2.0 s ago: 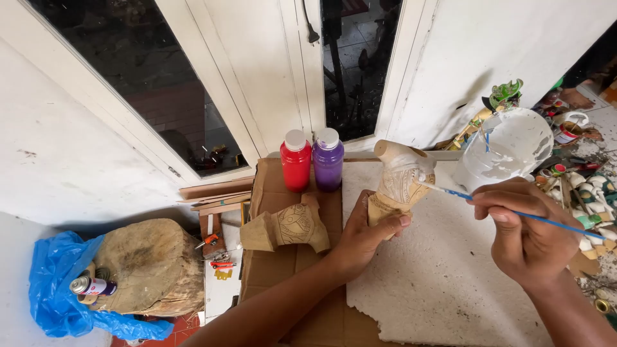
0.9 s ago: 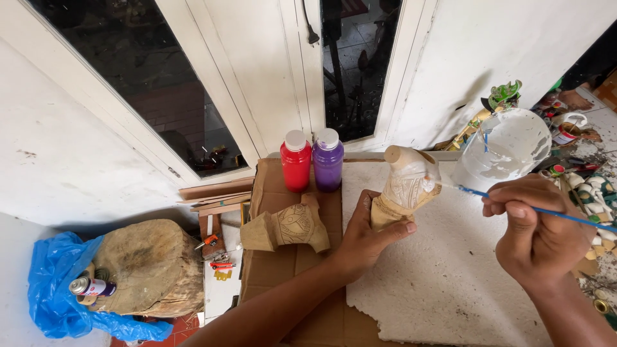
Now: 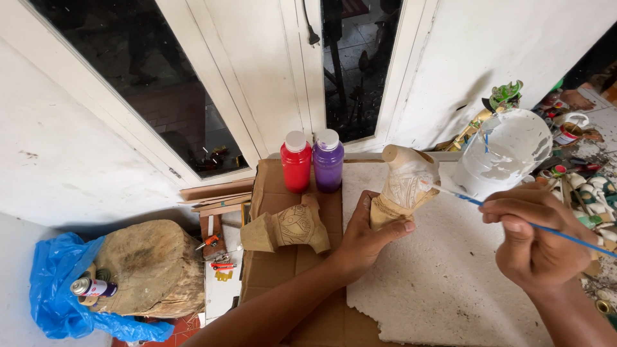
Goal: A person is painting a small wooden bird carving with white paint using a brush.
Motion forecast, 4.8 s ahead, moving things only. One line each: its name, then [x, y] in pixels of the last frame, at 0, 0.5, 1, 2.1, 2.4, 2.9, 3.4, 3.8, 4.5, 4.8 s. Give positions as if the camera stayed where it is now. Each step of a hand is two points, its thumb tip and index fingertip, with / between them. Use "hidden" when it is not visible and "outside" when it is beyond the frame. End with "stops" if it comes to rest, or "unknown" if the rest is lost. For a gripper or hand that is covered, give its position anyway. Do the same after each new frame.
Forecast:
thin blue paintbrush: [523, 221] [522, 227] [512, 229] [522, 219] [510, 227] [518, 220] [530, 217] [526, 214] [515, 225] [513, 225]
right hand: [513, 218]/[492, 206] [508, 223]/[490, 210] [494, 226]/[478, 214] [506, 212]/[487, 202] [495, 223]/[477, 208] [502, 215]/[482, 203] [514, 209]/[490, 203] [510, 207]/[489, 197] [505, 222]/[487, 211] [498, 219]/[481, 208]

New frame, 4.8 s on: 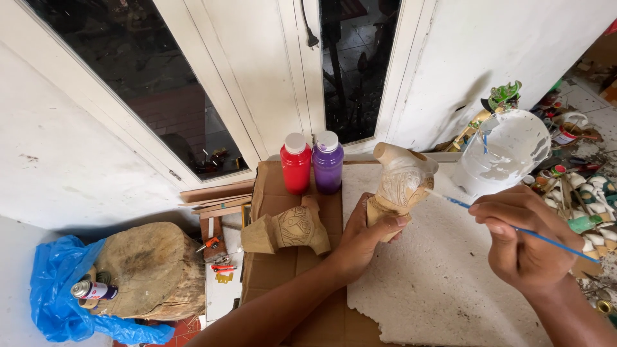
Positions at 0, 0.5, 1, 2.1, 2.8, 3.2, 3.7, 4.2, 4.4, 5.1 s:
thin blue paintbrush: [511, 226] [498, 228] [466, 239] [464, 239] [465, 231] [467, 235] [465, 230] [464, 239] [469, 237] [469, 238]
left hand: [402, 220]/[391, 209] [402, 219]/[391, 210] [402, 216]/[394, 211] [404, 216]/[391, 209] [404, 217]/[391, 208] [403, 216]/[390, 207] [403, 217]/[391, 208] [403, 217]/[390, 206] [408, 223]/[385, 207] [413, 228]/[383, 208]
right hand: [496, 220]/[480, 209] [485, 223]/[467, 213] [450, 241]/[441, 227] [451, 236]/[444, 226] [453, 227]/[445, 218] [453, 232]/[447, 224] [454, 229]/[445, 218] [447, 239]/[441, 224] [455, 231]/[447, 224] [451, 235]/[445, 226]

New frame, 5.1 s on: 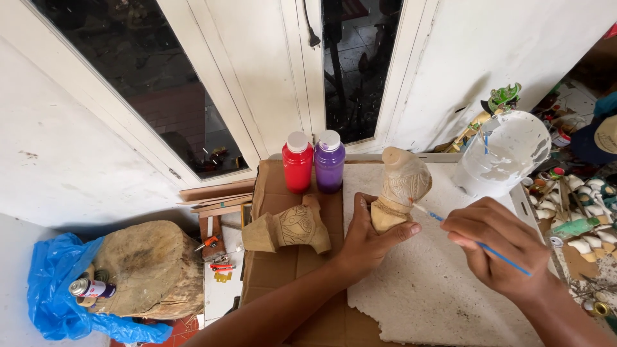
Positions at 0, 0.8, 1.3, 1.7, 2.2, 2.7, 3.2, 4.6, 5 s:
thin blue paintbrush: [469, 237] [472, 237] [467, 243] [472, 233] [477, 231] [462, 238] [468, 238] [486, 223] [494, 229]
right hand: [452, 234]/[446, 225] [453, 238]/[450, 227] [455, 242]/[444, 232] [458, 234]/[447, 222] [461, 231]/[451, 220] [449, 237]/[439, 228] [452, 233]/[442, 226] [472, 216]/[460, 207] [478, 227]/[464, 216]

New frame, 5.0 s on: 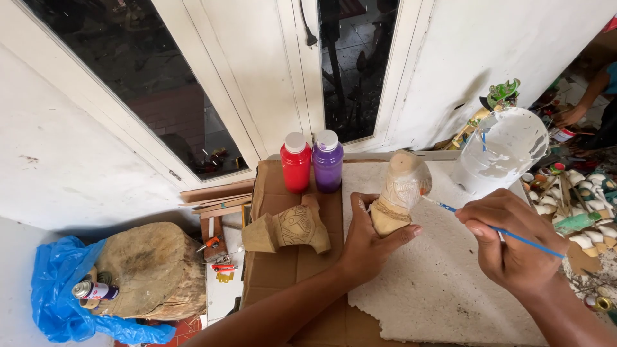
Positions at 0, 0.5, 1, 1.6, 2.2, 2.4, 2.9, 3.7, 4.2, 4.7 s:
thin blue paintbrush: [492, 227] [488, 232] [490, 236] [509, 234] [475, 232] [469, 232] [546, 232] [550, 146] [577, 153] [567, 152]
left hand: [416, 228]/[381, 205] [418, 229]/[382, 204] [418, 229]/[381, 204] [418, 229]/[382, 205] [412, 221]/[381, 206] [405, 214]/[385, 205] [405, 216]/[388, 209] [407, 220]/[390, 211] [404, 215]/[400, 216] [399, 210]/[399, 219]
right hand: [476, 225]/[462, 214] [468, 230]/[460, 223] [470, 230]/[462, 228] [489, 227]/[484, 213] [458, 229]/[454, 223] [453, 228]/[451, 222] [529, 222]/[511, 222] [534, 137]/[543, 154] [573, 141]/[566, 145] [563, 145]/[546, 148]

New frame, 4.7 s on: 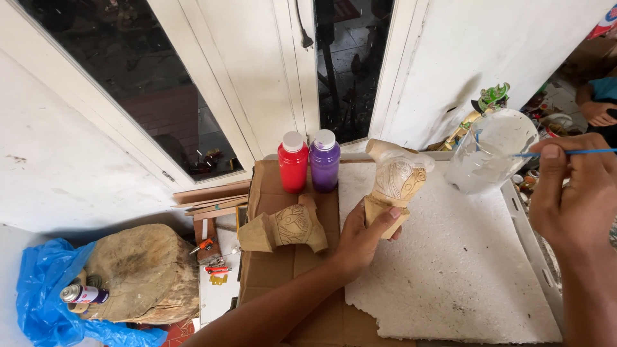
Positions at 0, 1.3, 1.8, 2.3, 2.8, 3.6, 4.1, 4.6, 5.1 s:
thin blue paintbrush: [557, 152] [492, 208] [485, 210] [476, 217] [469, 222] [490, 217] [497, 206] [498, 212] [501, 213]
right hand: [553, 145]/[537, 148] [483, 200]/[463, 195] [476, 204]/[461, 194] [465, 216]/[452, 203] [457, 221]/[447, 214] [477, 211]/[458, 203] [487, 199]/[465, 189] [488, 208]/[468, 202] [490, 207]/[470, 200]

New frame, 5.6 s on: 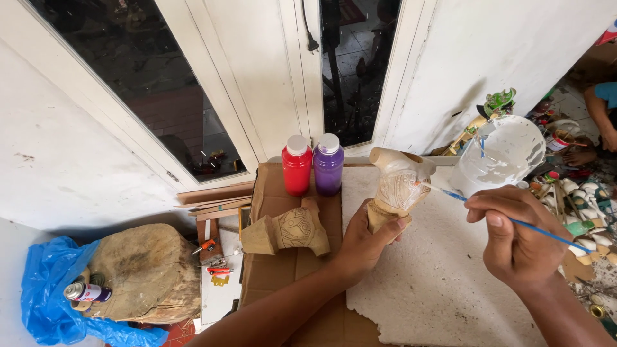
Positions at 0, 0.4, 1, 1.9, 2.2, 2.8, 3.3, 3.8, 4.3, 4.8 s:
thin blue paintbrush: [505, 217] [508, 221] [473, 236] [464, 236] [468, 233] [478, 237] [491, 240] [479, 239] [483, 240] [467, 241]
left hand: [405, 220]/[395, 214] [404, 220]/[396, 213] [400, 215]/[397, 217] [404, 217]/[393, 210] [405, 219]/[383, 208] [413, 228]/[379, 212] [417, 234]/[379, 210] [415, 234]/[375, 208] [417, 236]/[376, 207] [414, 232]/[374, 208]
right hand: [496, 211]/[471, 201] [496, 213]/[473, 203] [459, 233]/[445, 223] [452, 237]/[439, 221] [457, 232]/[443, 217] [465, 234]/[448, 221] [475, 234]/[459, 222] [465, 236]/[452, 223] [465, 234]/[454, 223] [454, 240]/[441, 227]

